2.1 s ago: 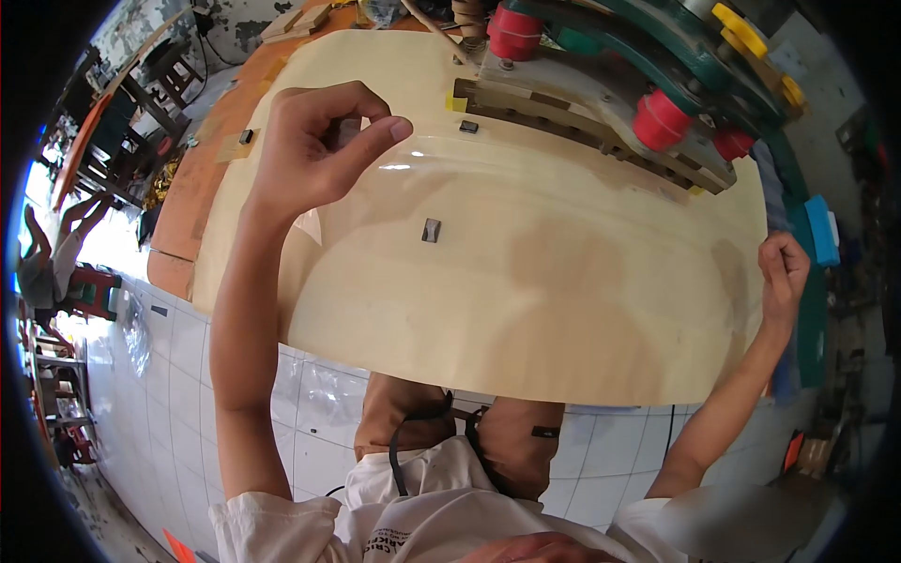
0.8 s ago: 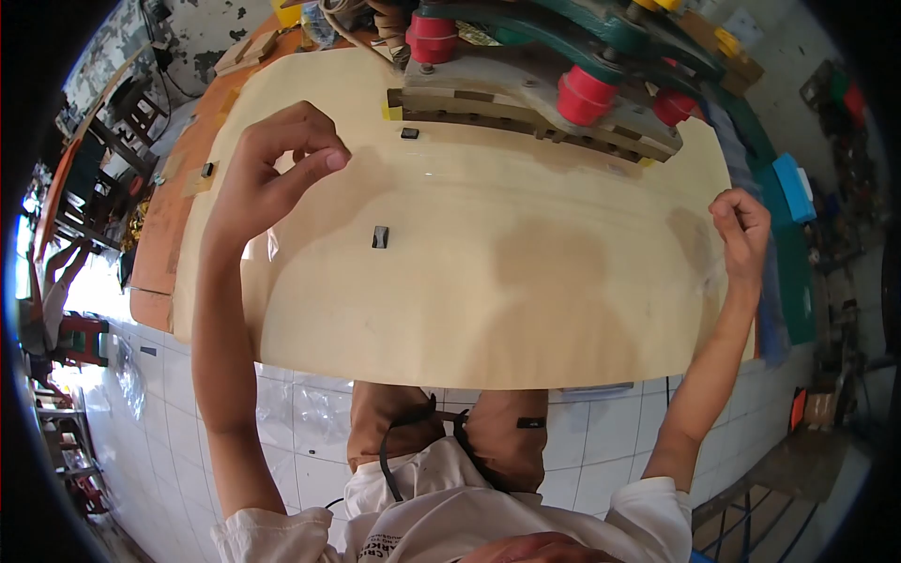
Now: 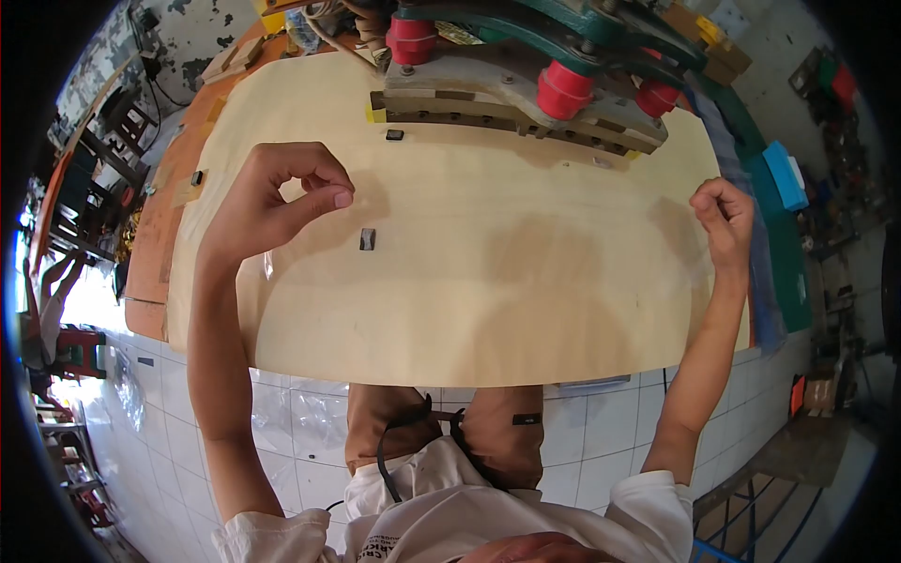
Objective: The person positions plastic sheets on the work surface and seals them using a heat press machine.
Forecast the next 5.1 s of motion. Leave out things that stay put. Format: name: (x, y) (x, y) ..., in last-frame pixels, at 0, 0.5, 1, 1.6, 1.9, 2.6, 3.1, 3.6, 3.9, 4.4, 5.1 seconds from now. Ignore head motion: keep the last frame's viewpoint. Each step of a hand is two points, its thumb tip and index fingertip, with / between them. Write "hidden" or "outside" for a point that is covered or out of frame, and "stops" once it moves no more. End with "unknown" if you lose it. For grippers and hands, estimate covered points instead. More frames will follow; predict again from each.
clear plastic sheet: (504, 228) (500, 232) (484, 235) (479, 200) (477, 186) (480, 171) stops
left hand: (349, 198)/(343, 190) (342, 201)/(335, 198) (333, 191)/(318, 186) (290, 158)/(294, 139) (294, 149)/(293, 129) (283, 141)/(286, 119) (264, 119)/(275, 87) (282, 132)/(290, 99) (329, 142)/(313, 111) unknown
right hand: (696, 197)/(697, 207) (698, 196)/(698, 206) (671, 212)/(685, 225) (670, 197)/(672, 201) (668, 183)/(670, 186) (676, 176)/(673, 172) (676, 180)/(674, 171) (685, 169)/(691, 163) (651, 175)/(671, 164) (647, 175)/(669, 160) (643, 174)/(662, 158)

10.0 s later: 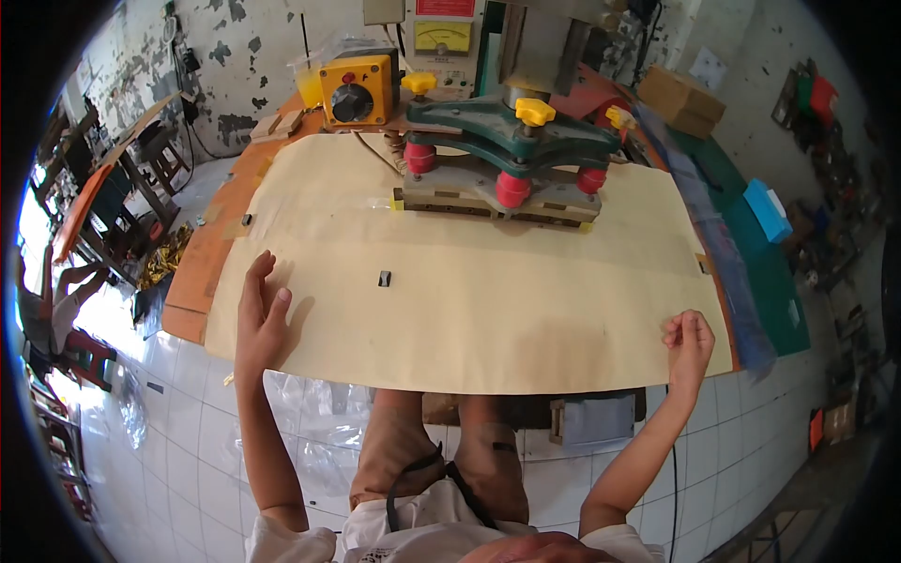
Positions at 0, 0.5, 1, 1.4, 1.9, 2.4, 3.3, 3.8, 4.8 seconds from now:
left hand: (284, 292)/(270, 257) (524, 496)/(515, 463) (611, 526)/(577, 497) (530, 481)/(542, 470) outside/(247, 560) outside (192, 521)/(251, 508) (234, 283)/(239, 317) (236, 289)/(244, 319)

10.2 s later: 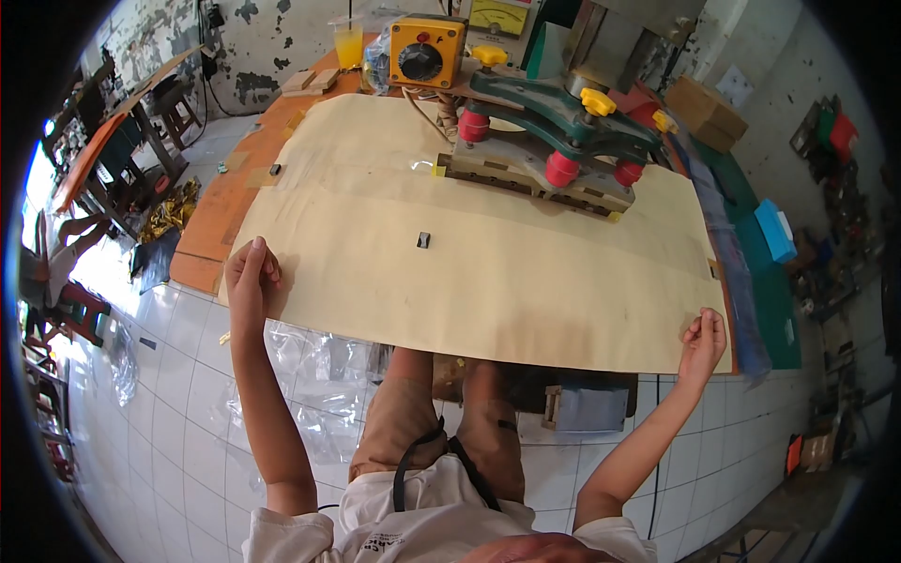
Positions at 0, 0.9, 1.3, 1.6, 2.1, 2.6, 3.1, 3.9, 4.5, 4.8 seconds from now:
clear plastic sheet: (521, 204) (521, 204) (521, 204) (521, 204) (521, 204) (517, 207) (517, 208) (526, 241) (545, 249) (546, 249)
left hand: (257, 239)/(265, 269) (258, 238)/(266, 268) (258, 240)/(266, 272) (260, 245)/(269, 276) (359, 190)/(344, 207) (419, 171)/(418, 150) (420, 174)/(422, 156) (393, 152)/(388, 156) (349, 166)/(343, 162) (342, 165)/(340, 161)

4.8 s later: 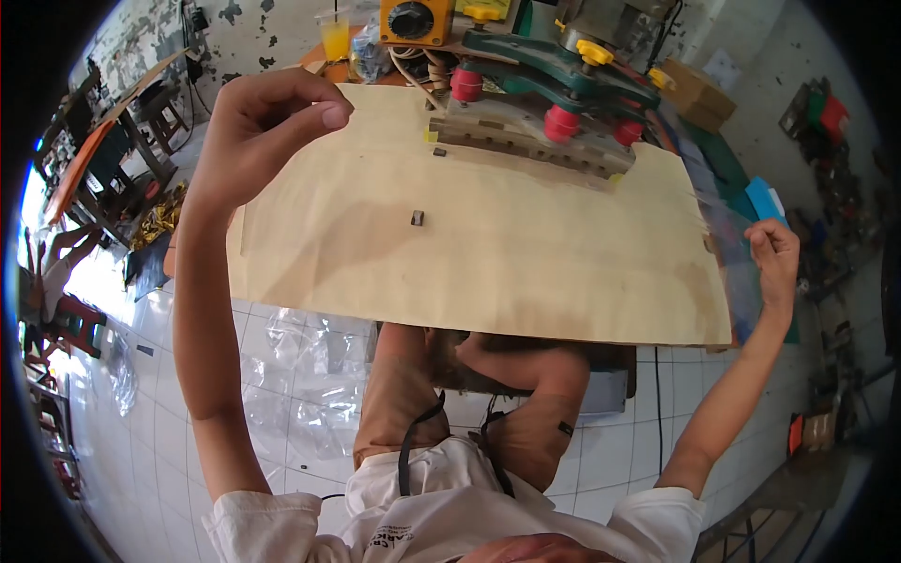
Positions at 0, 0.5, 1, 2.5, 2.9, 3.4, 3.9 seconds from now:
clear plastic sheet: (546, 200) (496, 214) (449, 251) (436, 230) (439, 232) (451, 230) (465, 228)
left hand: (340, 117)/(337, 116) (387, 118)/(377, 123) (457, 158)/(435, 159) (304, 137)/(299, 137) (302, 115)/(300, 118) (317, 126)/(314, 126) (335, 140)/(330, 142)
right hand: (754, 232)/(751, 240) (731, 237)/(737, 222) (484, 201)/(483, 192) (597, 235)/(595, 243) (605, 252)/(602, 260) (613, 253)/(614, 257) (626, 240)/(629, 245)

